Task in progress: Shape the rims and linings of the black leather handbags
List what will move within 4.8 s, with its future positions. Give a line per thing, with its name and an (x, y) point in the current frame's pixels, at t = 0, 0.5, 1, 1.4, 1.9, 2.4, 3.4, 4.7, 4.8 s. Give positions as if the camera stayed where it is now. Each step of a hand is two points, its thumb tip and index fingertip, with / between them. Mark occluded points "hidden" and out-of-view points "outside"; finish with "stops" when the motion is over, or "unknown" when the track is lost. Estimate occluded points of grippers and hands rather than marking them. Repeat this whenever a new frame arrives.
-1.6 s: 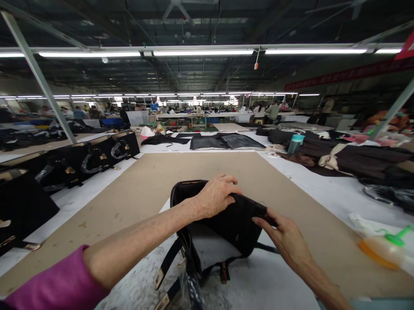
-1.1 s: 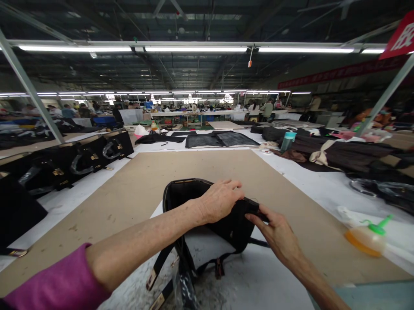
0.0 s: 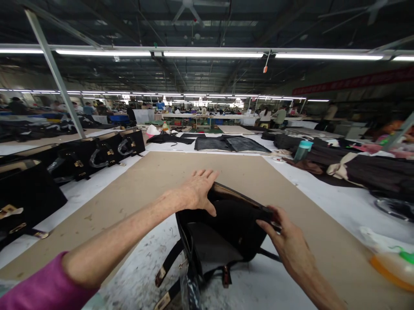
left hand: (213, 215)/(220, 174) (210, 192)/(221, 180) (207, 205)/(209, 192) (213, 196)/(210, 196) (210, 190)/(210, 191) (212, 190)/(210, 189) stops
right hand: (262, 220)/(265, 209) (259, 214)/(259, 206) (261, 208)/(260, 203) (259, 209)/(259, 203) (252, 205)/(250, 199) (252, 201)/(250, 202) (240, 197)/(242, 203) (274, 202)/(264, 205) (272, 206)/(264, 207)

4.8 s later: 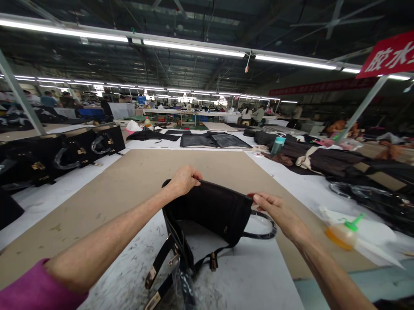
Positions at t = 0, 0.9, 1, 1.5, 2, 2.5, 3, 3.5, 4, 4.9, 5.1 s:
black leather handbag: (204, 218) (205, 219) (203, 221) (202, 225) (201, 226) (223, 237) (248, 252) (232, 256) (230, 254) (240, 258) (239, 257)
left hand: (199, 184)/(201, 183) (199, 186)/(201, 184) (198, 185)/(201, 181) (155, 200)/(155, 185) (180, 275)/(158, 232) (191, 272)/(161, 231) (168, 240)/(174, 233) (157, 243)/(163, 241) (158, 233)/(164, 237) (183, 224)/(191, 210) (187, 216)/(190, 212)
right hand: (255, 195)/(248, 197) (231, 193)/(231, 197) (215, 191)/(214, 191) (186, 184)/(183, 179) (183, 185)/(187, 189) (200, 184)/(206, 189) (237, 195)/(246, 201) (238, 203)/(237, 203) (238, 204)/(239, 207) (240, 209)/(250, 215) (240, 209)/(249, 215)

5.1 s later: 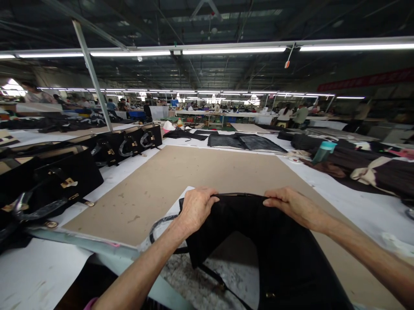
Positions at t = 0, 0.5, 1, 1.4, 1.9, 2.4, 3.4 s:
black leather handbag: (262, 241) (264, 244) (264, 239) (262, 240) (260, 239) (257, 236) (249, 235)
left hand: (217, 199)/(219, 197) (218, 197)/(224, 196) (242, 194)/(245, 196) (246, 195)/(245, 198) (246, 192)/(243, 198) (224, 197)/(224, 203) (221, 194)/(220, 199)
right hand: (267, 202)/(276, 210) (266, 203)/(276, 212) (265, 202)/(275, 213) (260, 199)/(264, 205) (254, 194)/(258, 203) (247, 192)/(251, 198) (228, 189)/(234, 198)

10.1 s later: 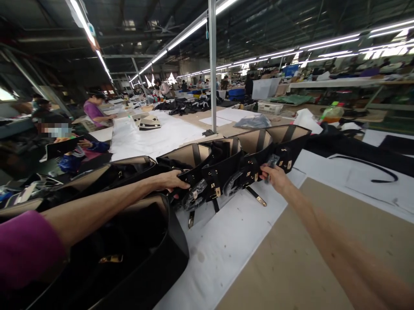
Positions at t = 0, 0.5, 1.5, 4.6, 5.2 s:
black leather handbag: (197, 174) (210, 172) hidden hidden hidden
black leather handbag: (249, 159) (257, 152) hidden hidden hidden
black leather handbag: (285, 151) (302, 178) hidden hidden hidden
left hand: (189, 187)/(192, 177) (223, 182)/(225, 175) unknown
right hand: (259, 168)/(264, 166) (233, 182)/(235, 173) unknown

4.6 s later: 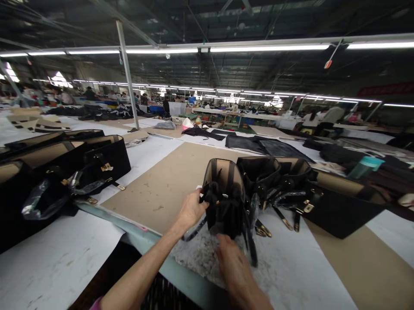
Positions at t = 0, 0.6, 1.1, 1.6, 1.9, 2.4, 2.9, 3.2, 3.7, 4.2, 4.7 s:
black leather handbag: (224, 200) (215, 207) (213, 206) (202, 203) (201, 200) (198, 212) (207, 211) (208, 212) (208, 211) (208, 211) (207, 207)
left hand: (206, 204)/(206, 197) (187, 234)/(188, 228) (184, 240)/(185, 238) (184, 237)/(183, 236) (190, 234)/(185, 236) (197, 198)/(206, 191) (193, 192)/(195, 193) (204, 199)/(207, 194) (199, 182)/(196, 183) (199, 181)/(195, 177) (188, 181)/(203, 169)
right hand: (221, 250)/(215, 245) (196, 189)/(205, 177) (203, 222)/(200, 215) (203, 237)/(198, 239) (238, 217)/(243, 202) (222, 206)/(222, 192) (238, 202)/(228, 192) (238, 205)/(237, 190) (238, 200)/(237, 194) (236, 193)/(235, 194) (237, 191)/(235, 192)

